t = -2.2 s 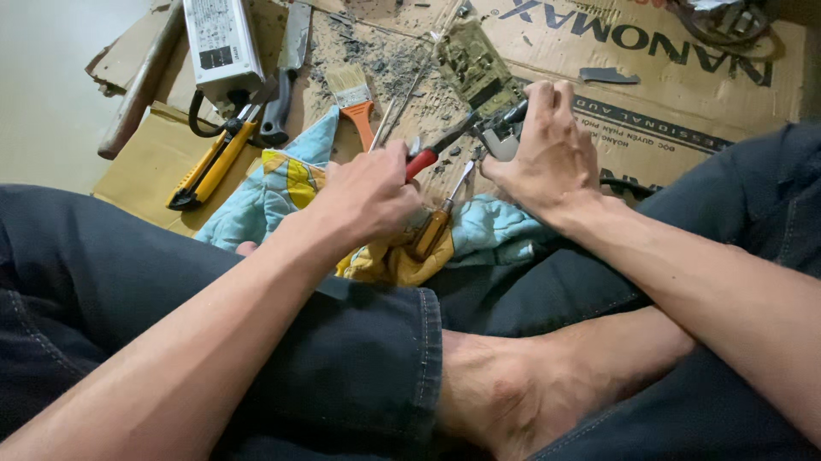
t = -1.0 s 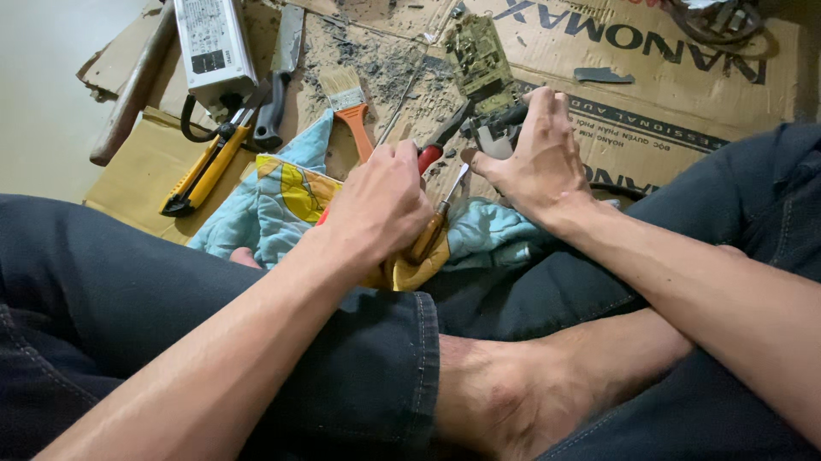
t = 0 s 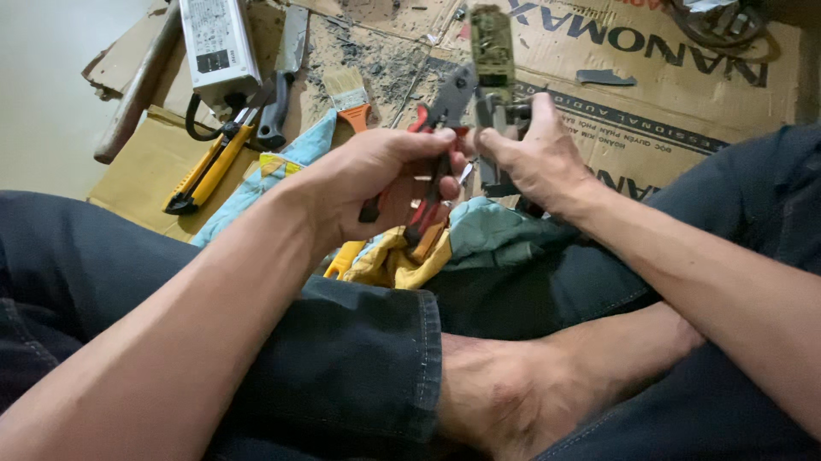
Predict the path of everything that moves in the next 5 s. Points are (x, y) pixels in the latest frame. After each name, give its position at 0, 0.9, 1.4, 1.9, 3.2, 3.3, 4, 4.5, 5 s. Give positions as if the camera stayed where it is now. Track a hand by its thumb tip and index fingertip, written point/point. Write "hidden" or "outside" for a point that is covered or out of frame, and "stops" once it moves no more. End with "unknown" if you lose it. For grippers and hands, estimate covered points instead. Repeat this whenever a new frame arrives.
circuit board with grey components: (495, 90) (496, 84) (489, 82) (486, 93) (502, 66) (490, 85) (487, 104) (497, 69) (489, 82)
red and black pliers: (432, 134) (433, 147) (433, 145) (432, 153) (429, 151) (422, 157) (425, 149) (431, 145) (425, 153)
left hand: (455, 138)/(462, 154) (430, 183)/(416, 192) (422, 184)/(419, 185) (410, 180)/(408, 170) (437, 139)/(447, 170) (438, 158)/(436, 190) (394, 166)/(394, 155) (451, 149)/(449, 183) (439, 173)/(421, 208)
right hand: (477, 140)/(516, 110) (464, 142)/(535, 98) (469, 146)/(527, 89) (483, 159)/(523, 106) (476, 137)/(529, 87) (479, 146)/(518, 103) (474, 163)/(515, 113) (481, 127)/(529, 81) (479, 151)/(522, 94)

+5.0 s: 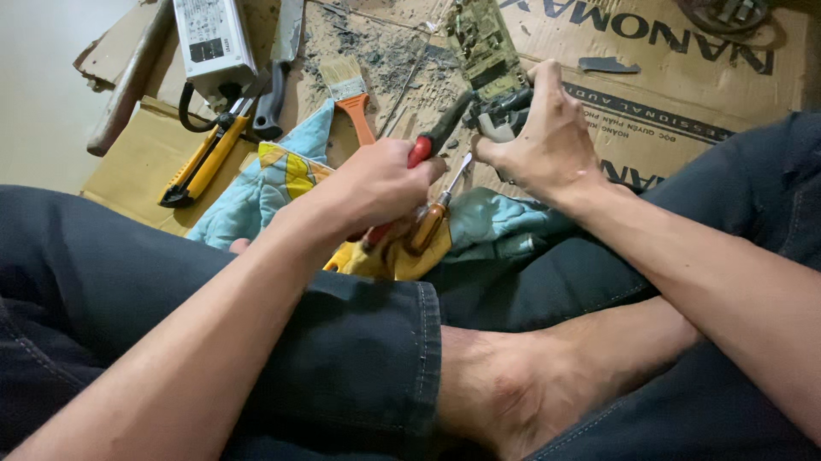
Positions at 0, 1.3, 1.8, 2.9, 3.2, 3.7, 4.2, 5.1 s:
circuit board with grey components: (491, 70) (480, 86) (500, 82) (521, 71) (532, 74) stops
red and black pliers: (426, 143) (422, 147) (433, 143) (433, 159) (430, 153) (422, 145) (431, 118) (400, 160)
small electronic component: hidden hidden hidden hidden (484, 117) (480, 112) (438, 139) hidden
left hand: (440, 164)/(421, 200) (402, 167)/(395, 170) (465, 149)/(441, 183) (442, 175)/(413, 187) (435, 169)/(419, 178) (426, 164)/(406, 177) (413, 111)/(436, 138) outside/(300, 6)
right hand: (481, 141)/(524, 83) (482, 149)/(520, 88) (482, 123)/(511, 87) (488, 120)/(473, 105) (491, 125)/(475, 112) (488, 123)/(477, 112) (438, 146)/(439, 147) (504, 125)/(502, 123)

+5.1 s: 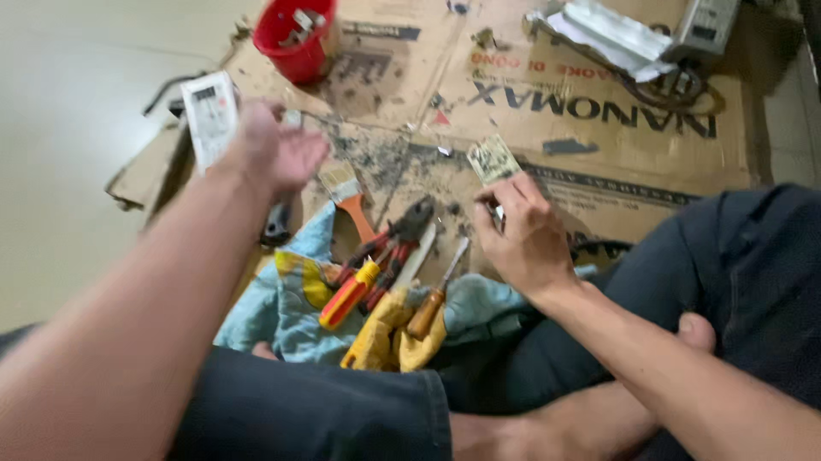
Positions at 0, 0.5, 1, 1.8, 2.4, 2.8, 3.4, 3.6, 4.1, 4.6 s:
circuit board with grey components: (498, 169) (520, 170) (459, 199) (454, 184) (451, 197) (451, 215) (445, 223) stops
red and black pliers: (391, 243) (406, 220) (347, 196) (331, 216) stops
flat screwdriver with amber handle: (436, 296) (436, 296) (436, 296) (436, 296) (436, 296) (398, 235) (429, 264) (430, 264) (446, 256) (438, 254)
knife with yellow handle: (393, 297) (393, 297) (393, 297) (369, 218) (315, 250) (321, 236) stops
left hand: (280, 95)/(296, 115) (407, 251)/(375, 226) (358, 224)/(335, 210) (377, 222)/(379, 225) (404, 241)/(398, 237) (403, 256)/(397, 257) (429, 273)/(428, 290) (423, 272)/(421, 289) (437, 277)/(435, 274) (430, 262)/(442, 262)
right hand: (482, 208)/(480, 204) (506, 210)/(553, 182) (483, 191)/(484, 184) (467, 207)/(495, 180) (458, 224)/(498, 182) (452, 251)/(488, 195) (458, 260)/(487, 220) stops

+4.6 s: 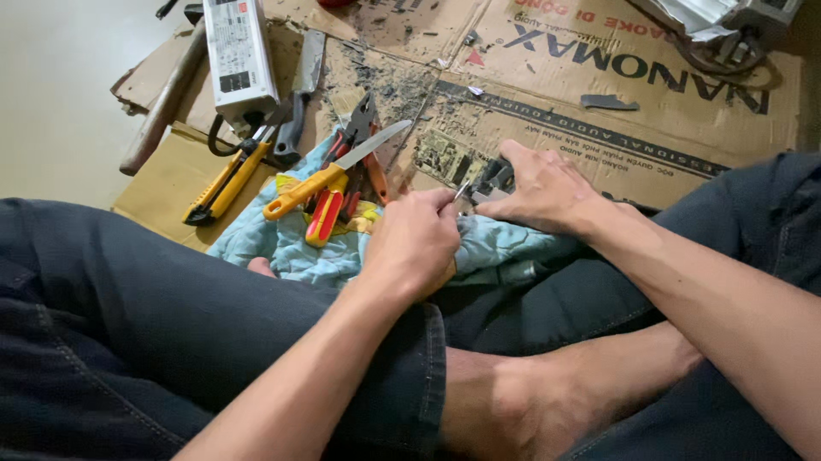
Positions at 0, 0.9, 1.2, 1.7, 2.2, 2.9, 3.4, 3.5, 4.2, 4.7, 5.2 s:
circuit board with grey components: (466, 168) (460, 168) (458, 171) (462, 172) (457, 170) (462, 168) (459, 171) (459, 171) (450, 181) stops
flat screwdriver with amber handle: (457, 195) (460, 203) (456, 204) (459, 210) (457, 204) (461, 200) (446, 201) (431, 190) (441, 214) stops
left hand: (447, 204)/(458, 209) (462, 200)/(476, 191) (448, 204)/(464, 200) (446, 215)/(461, 223) (440, 229)/(448, 233) (452, 225)/(456, 218) (436, 209)/(449, 205) (426, 195)/(435, 191) (435, 218)/(451, 215) stops
right hand: (471, 211)/(505, 179) (476, 211)/(499, 177) (474, 211)/(503, 179) (470, 213)/(501, 180) (468, 212)/(492, 179) (473, 213)/(496, 180) (471, 215)/(503, 181) (472, 216)/(503, 182) (466, 224)/(489, 185) stops

